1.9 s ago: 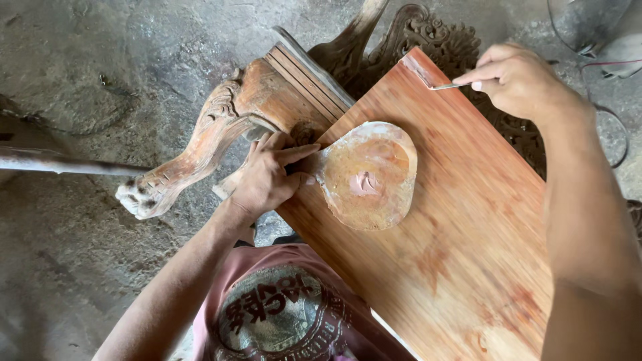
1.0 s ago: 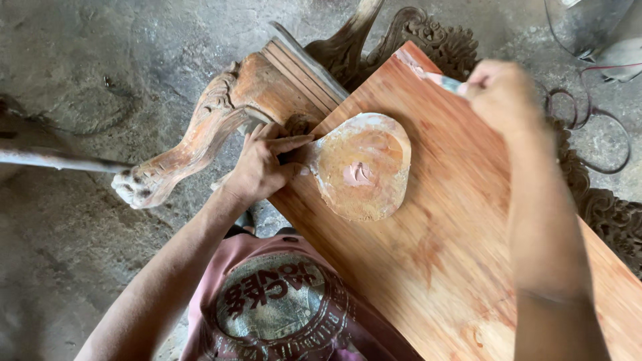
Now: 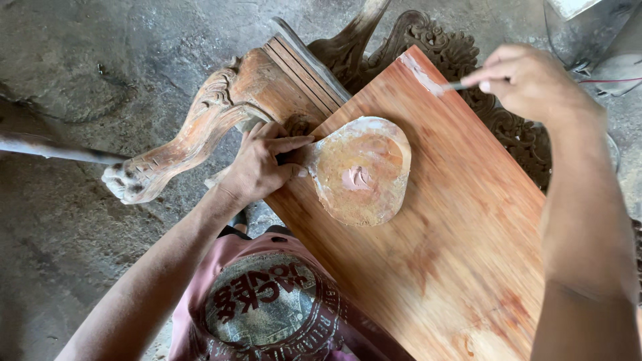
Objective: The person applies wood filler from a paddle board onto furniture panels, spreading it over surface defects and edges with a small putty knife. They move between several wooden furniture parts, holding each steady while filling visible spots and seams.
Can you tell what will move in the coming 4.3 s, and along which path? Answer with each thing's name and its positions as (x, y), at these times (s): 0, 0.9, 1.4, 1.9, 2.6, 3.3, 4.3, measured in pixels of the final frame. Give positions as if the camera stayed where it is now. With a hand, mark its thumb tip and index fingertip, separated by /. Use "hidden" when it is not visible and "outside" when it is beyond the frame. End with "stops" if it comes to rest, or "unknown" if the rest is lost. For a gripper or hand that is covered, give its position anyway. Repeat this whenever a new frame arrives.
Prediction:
round wooden paddle with pink filler: (359, 170) (111, 34) outside outside outside outside outside
small putty knife with dark handle: (463, 85) (328, 158) (247, 268) (180, 256) (189, 80) (197, 78) (241, 89)
left hand: (299, 175)/(310, 140) (64, 86)/(52, 84) outside outside outside outside outside
right hand: (486, 89)/(471, 87) (329, 173)/(329, 176) (256, 251)/(256, 247) (199, 229)/(202, 241) (176, 86)/(193, 81) (197, 76)/(211, 72) (233, 88)/(243, 85)

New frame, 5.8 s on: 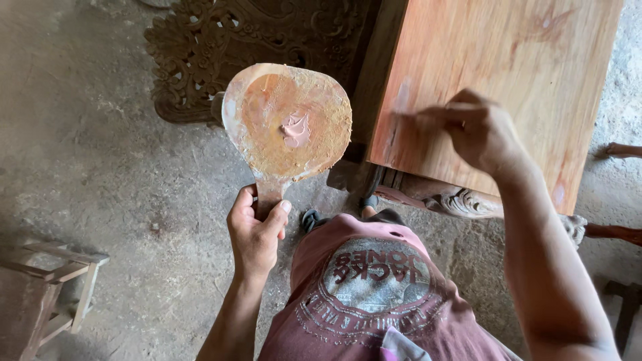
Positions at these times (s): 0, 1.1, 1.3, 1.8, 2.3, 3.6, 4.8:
round wooden paddle with pink filler: (287, 126) (288, 142) (284, 144) (279, 150) (275, 149) (264, 141) (243, 136)
small putty knife with dark handle: (431, 119) (407, 181) (429, 154) (409, 156) (409, 161) (421, 185) (407, 177)
left hand: (285, 203)/(277, 193) (283, 216)/(275, 206) (281, 216)/(273, 208) (277, 222)/(270, 212) (273, 224)/(264, 215) (263, 214)/(255, 207) (245, 210)/(237, 200)
right hand: (438, 117)/(420, 112) (416, 183)/(402, 176) (439, 164)/(428, 149) (419, 170)/(408, 159) (421, 169)/(404, 156) (409, 187)/(390, 181) (402, 185)/(379, 165)

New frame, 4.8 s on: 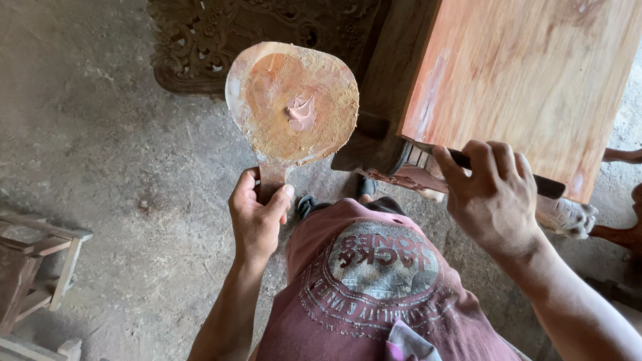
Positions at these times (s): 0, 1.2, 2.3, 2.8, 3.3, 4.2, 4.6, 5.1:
round wooden paddle with pink filler: (291, 108) (296, 105) (297, 128) (295, 138) (296, 137) (302, 150) (307, 149) (449, 149)
small putty knife with dark handle: (463, 160) (414, 152) (457, 136) (454, 146) (458, 141) (473, 114) (448, 170) (581, 200)
left hand: (288, 187)/(279, 176) (290, 183)/(281, 174) (291, 206)/(282, 195) (290, 215)/(281, 206) (291, 216)/(280, 205) (296, 229)/(287, 219) (300, 223)/(291, 212) (436, 243)/(431, 226)
right hand: (456, 169)/(435, 147) (406, 175)/(411, 156) (468, 143)/(450, 134) (471, 149)/(449, 143) (474, 151)/(459, 144) (486, 116)/(469, 116) (462, 180)/(448, 168) (587, 215)/(581, 208)

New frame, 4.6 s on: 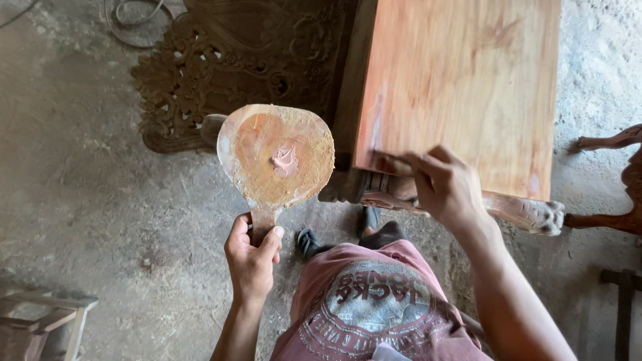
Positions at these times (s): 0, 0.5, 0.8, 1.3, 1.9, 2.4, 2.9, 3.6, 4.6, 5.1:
round wooden paddle with pink filler: (276, 160) (395, 138) (535, 136) (576, 119) outside outside outside outside outside outside
small putty knife with dark handle: (403, 159) (532, 170) (590, 191) (614, 164) outside outside outside outside outside outside
rectangular reddish wooden panel: (461, 80) (461, 80) (461, 80) (461, 80) (461, 80) (417, 44) (377, 13) outside outside outside
left hand: (279, 228)/(270, 220) (401, 224)/(394, 209) (536, 217)/(528, 208) (603, 193)/(593, 184) (522, 70)/(503, 59) (375, 22)/(323, 12) outside outside (543, 58)/(535, 24) (465, 48)/(462, 12)
right hand: (417, 166)/(403, 157) (540, 181)/(535, 177) (589, 204)/(573, 200) (616, 182)/(573, 184) (620, 38)/(596, 46) outside outside outside outside outside

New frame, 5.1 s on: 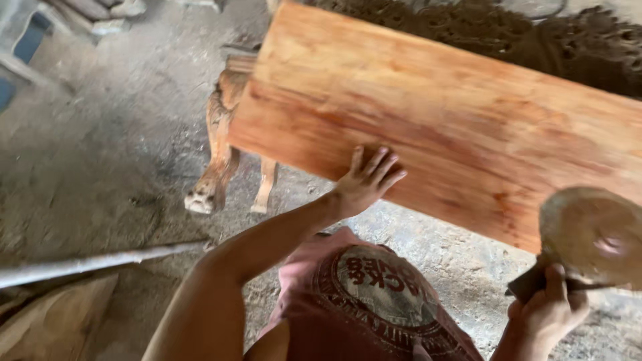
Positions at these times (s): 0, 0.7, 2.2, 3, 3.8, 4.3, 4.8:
round wooden paddle with pink filler: (590, 241) (361, 129) (319, 122) (308, 112) stops
small putty knife with dark handle: (572, 286) (384, 167) (318, 177) (317, 143) (296, 170) (285, 166) (294, 166)
rectangular reddish wooden panel: (451, 125) (275, 93) stops
left hand: (381, 191)/(405, 171) (365, 177)/(367, 169) (280, 133)/(276, 116) (275, 129)/(272, 107) (283, 128)/(277, 108) (286, 128)/(280, 107) (281, 126)/(276, 106)
right hand: (555, 269)/(555, 258) (365, 168)/(362, 172) (320, 188)/(322, 180) (320, 149)/(315, 138) (295, 170)/(283, 163) (289, 168)/(273, 159) (296, 169)/(285, 165)

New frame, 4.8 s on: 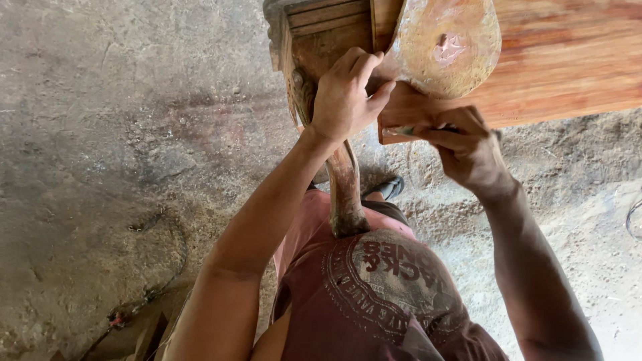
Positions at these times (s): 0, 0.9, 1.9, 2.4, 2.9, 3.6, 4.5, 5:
small putty knife with dark handle: (433, 130) (458, 131) (429, 127) (446, 124) (455, 129) (459, 147) (403, 144) (444, 141)
right hand: (433, 131)/(423, 133) (448, 129)/(433, 122) (439, 134)/(424, 126) (446, 118)/(425, 127) (447, 129)/(428, 133) (458, 148)/(442, 137) (424, 156)/(417, 140) (445, 152)/(440, 144)

